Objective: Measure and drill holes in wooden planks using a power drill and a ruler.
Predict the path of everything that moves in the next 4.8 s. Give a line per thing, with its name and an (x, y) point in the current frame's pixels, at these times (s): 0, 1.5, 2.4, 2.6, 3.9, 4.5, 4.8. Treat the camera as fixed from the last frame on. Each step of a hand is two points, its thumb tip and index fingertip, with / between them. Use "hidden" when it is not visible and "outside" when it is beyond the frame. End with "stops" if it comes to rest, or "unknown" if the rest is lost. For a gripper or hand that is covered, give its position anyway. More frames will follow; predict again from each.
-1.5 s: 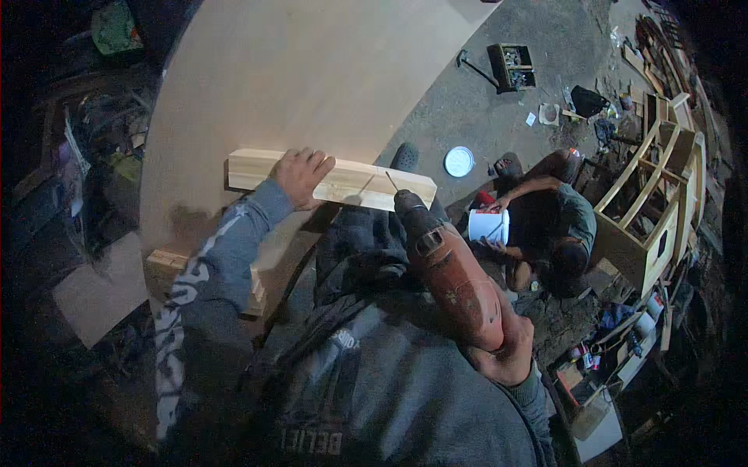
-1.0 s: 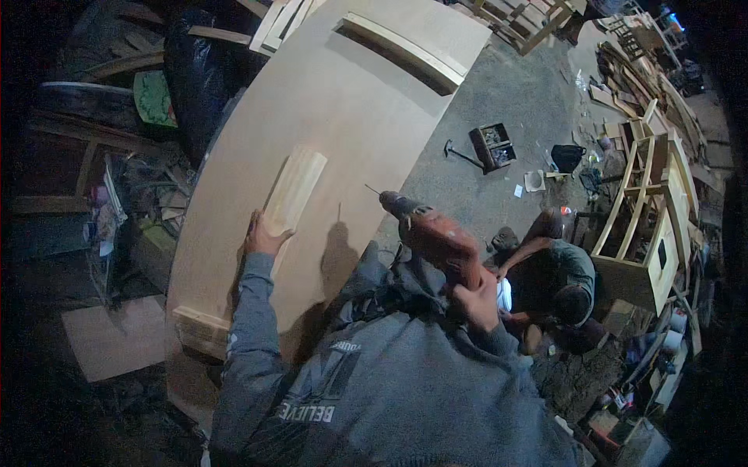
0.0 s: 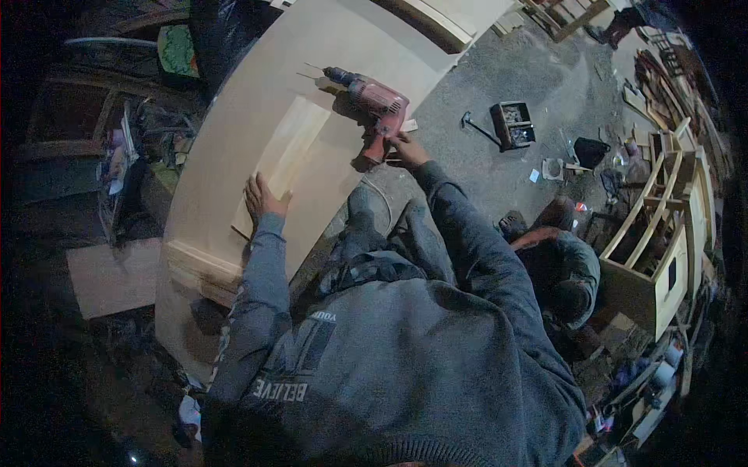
left hand: (293, 194)/(262, 172) (407, 49)/(397, 46) (579, 22)/(569, 17) (588, 4)/(578, 0) (621, 42)/(619, 48) (615, 27)/(609, 30) (611, 51)/(605, 56)
right hand: (386, 136)/(385, 136) (512, 182)/(511, 182) (602, 114)/(600, 118) (620, 52)/(619, 55) outside outside outside

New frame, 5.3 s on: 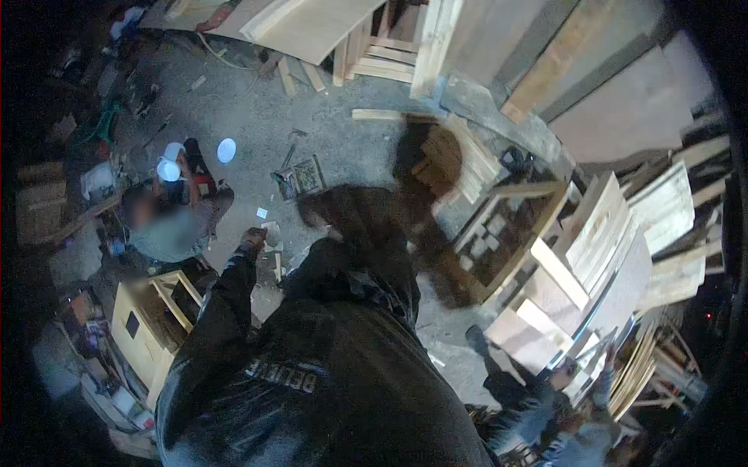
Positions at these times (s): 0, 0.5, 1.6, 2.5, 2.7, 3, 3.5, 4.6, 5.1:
metal try square with red handle: (584, 356) hidden (203, 41) (212, 17) (214, 19) (218, 19) (195, 12) (184, 14) (196, 13)
left hand: (268, 235)/(271, 237) (260, 194)/(244, 180) (189, 60)/(185, 60) (199, 23)/(205, 15) (203, 23)/(209, 14) (205, 23)/(212, 13) (186, 20)/(194, 12) (185, 1)/outside (195, 0)/outside
right hand: (565, 353)/(569, 351) (345, 194)/(343, 197) (238, 9)/(236, 13) (230, 17)/(234, 15) (230, 17)/(236, 16) (234, 19)/(239, 20) (203, 19)/(206, 19) (179, 20)/(185, 16) (186, 21)/(194, 16)

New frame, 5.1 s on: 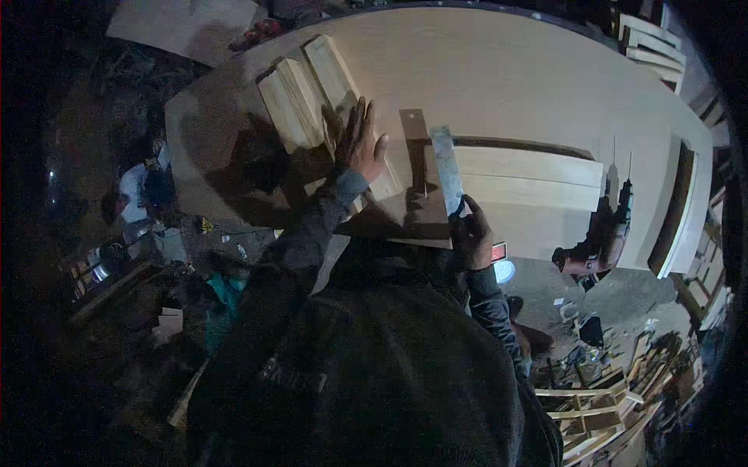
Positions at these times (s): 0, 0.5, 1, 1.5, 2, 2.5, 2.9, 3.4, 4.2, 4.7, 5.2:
metal try square with red handle: (449, 182) (375, 112) (358, 73) (356, 71) (358, 71) (358, 73) (361, 75) (346, 76) (300, 119) (308, 118) (306, 117)
bundle of short wooden planks: (304, 126) (312, 129) (307, 128) (307, 128) (307, 128) (307, 128) (307, 128) (307, 128) (305, 140) (314, 146) (308, 138)
left hand: (384, 137)/(372, 108) (333, 143)/(320, 118) (329, 148)/(316, 122) (335, 149)/(320, 123) (334, 148)/(318, 124) (334, 148)/(317, 123) (334, 150)/(317, 123) (325, 150)/(309, 126) (301, 164)/(309, 144) (316, 171)/(314, 161) (330, 172)/(324, 167)
right hand: (455, 219)/(464, 197) (387, 145)/(391, 119) (372, 100)/(375, 89) (369, 99)/(372, 89) (371, 103)/(372, 90) (368, 106)/(371, 89) (373, 105)/(377, 89) (360, 100)/(366, 85) (319, 153)/(317, 136) (317, 139)/(327, 135) (318, 146)/(325, 136)

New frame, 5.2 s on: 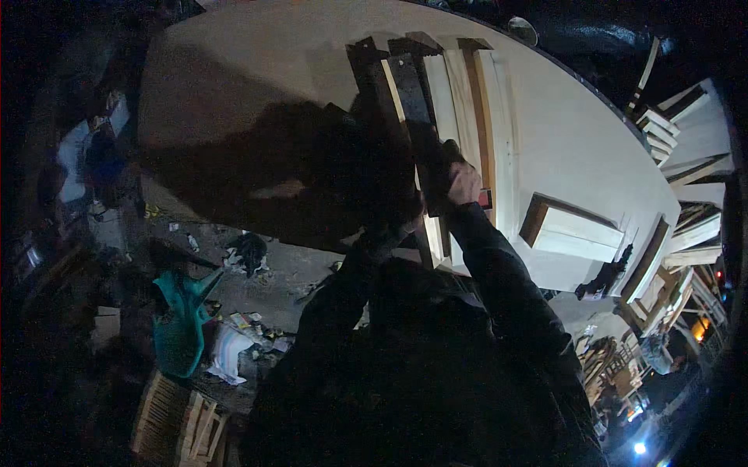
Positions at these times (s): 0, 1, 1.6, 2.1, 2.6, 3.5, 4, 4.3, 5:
metal try square with red handle: (418, 123) (522, 144) (599, 332) (538, 301) hidden hidden hidden hidden hidden
long pale wooden plank: (576, 246) (576, 246) (576, 246) (576, 246) (576, 246) (546, 222) (567, 239) (559, 234) (560, 243)
bundle of short wooden planks: (423, 152) (472, 161) stops
left hand: (413, 192)/(416, 188) (374, 163)/(392, 157) (543, 233)/(563, 203) (562, 239)/(587, 210) (551, 228)/(572, 196) (491, 180)/(473, 166) (520, 226)/(503, 210) (497, 224)/(485, 208) (539, 208)/(509, 172)
right hand: (432, 167)/(439, 155) (512, 195)/(518, 173) (593, 332)/(592, 330) (540, 301)/(537, 303) (664, 377)/(664, 372) (593, 238)/(599, 232) (601, 248)/(621, 243) (607, 250)/(608, 243) (614, 243)/(612, 236)

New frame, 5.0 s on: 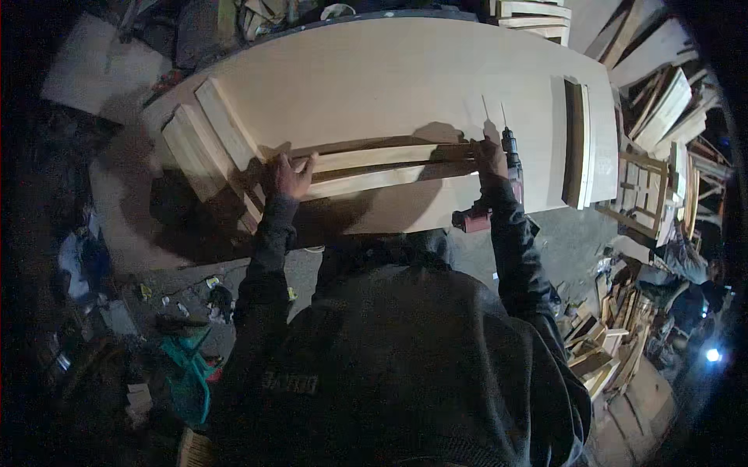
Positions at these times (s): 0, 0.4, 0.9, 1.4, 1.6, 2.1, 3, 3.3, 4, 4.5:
red power drill: (514, 175) (510, 181) (512, 189) (508, 314) (489, 338) (460, 339) (460, 323) (462, 322) (452, 314) (448, 307)
long pale wooden plank: (392, 179) (404, 166) (457, 163) (445, 166) (399, 154) (408, 217) (407, 224) (407, 225) (403, 227) (399, 232)
long pale wooden plank: (389, 155) (401, 152) (460, 152) (449, 154) (399, 139) (420, 210) (418, 220) (418, 219) (414, 221) (412, 221)
left hand: (313, 161)/(280, 150) (368, 183)/(361, 141) (443, 166)/(469, 147) (426, 180)/(451, 144) (383, 170)/(390, 130) (395, 216)/(429, 201) (397, 227)/(428, 211) stops
right hand: (480, 138)/(482, 134) (504, 200)/(501, 198) (509, 200)/(501, 183) (493, 335)/(489, 316) (471, 362)/(476, 347) (452, 382)/(487, 350) (459, 367)/(493, 330) (459, 363)/(494, 328) (457, 348)/(484, 318) (463, 337)/(482, 310)

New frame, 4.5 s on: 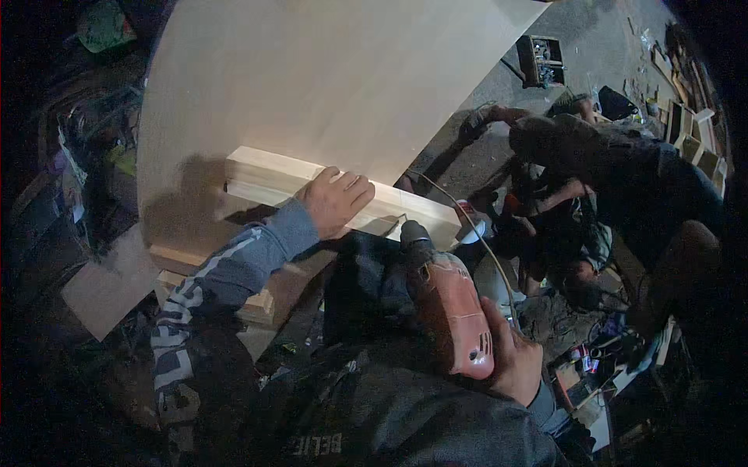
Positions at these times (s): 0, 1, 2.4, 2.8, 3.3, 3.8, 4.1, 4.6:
red power drill: (445, 304) (455, 326) (382, 161) (392, 235) (418, 242) (448, 240) (480, 253) (441, 268)
long pale wooden plank: (362, 219) (317, 178) (267, 126) stops
long pale wooden plank: (369, 194) (322, 162) (256, 102) stops
left hand: (346, 220)/(367, 185) (359, 202)/(374, 175) (273, 222)/(290, 209) (335, 272)/(349, 264) (321, 266)/(334, 263) (335, 323)/(357, 306) (362, 411)/(351, 384) (321, 408)/(327, 385)
right hand: (463, 354)/(486, 299) (459, 393)/(491, 349) (491, 137)/(455, 88) (471, 217)/(415, 182) (484, 232)/(422, 191) (496, 214)/(457, 149) (488, 204)/(450, 140) (481, 220)/(426, 164)

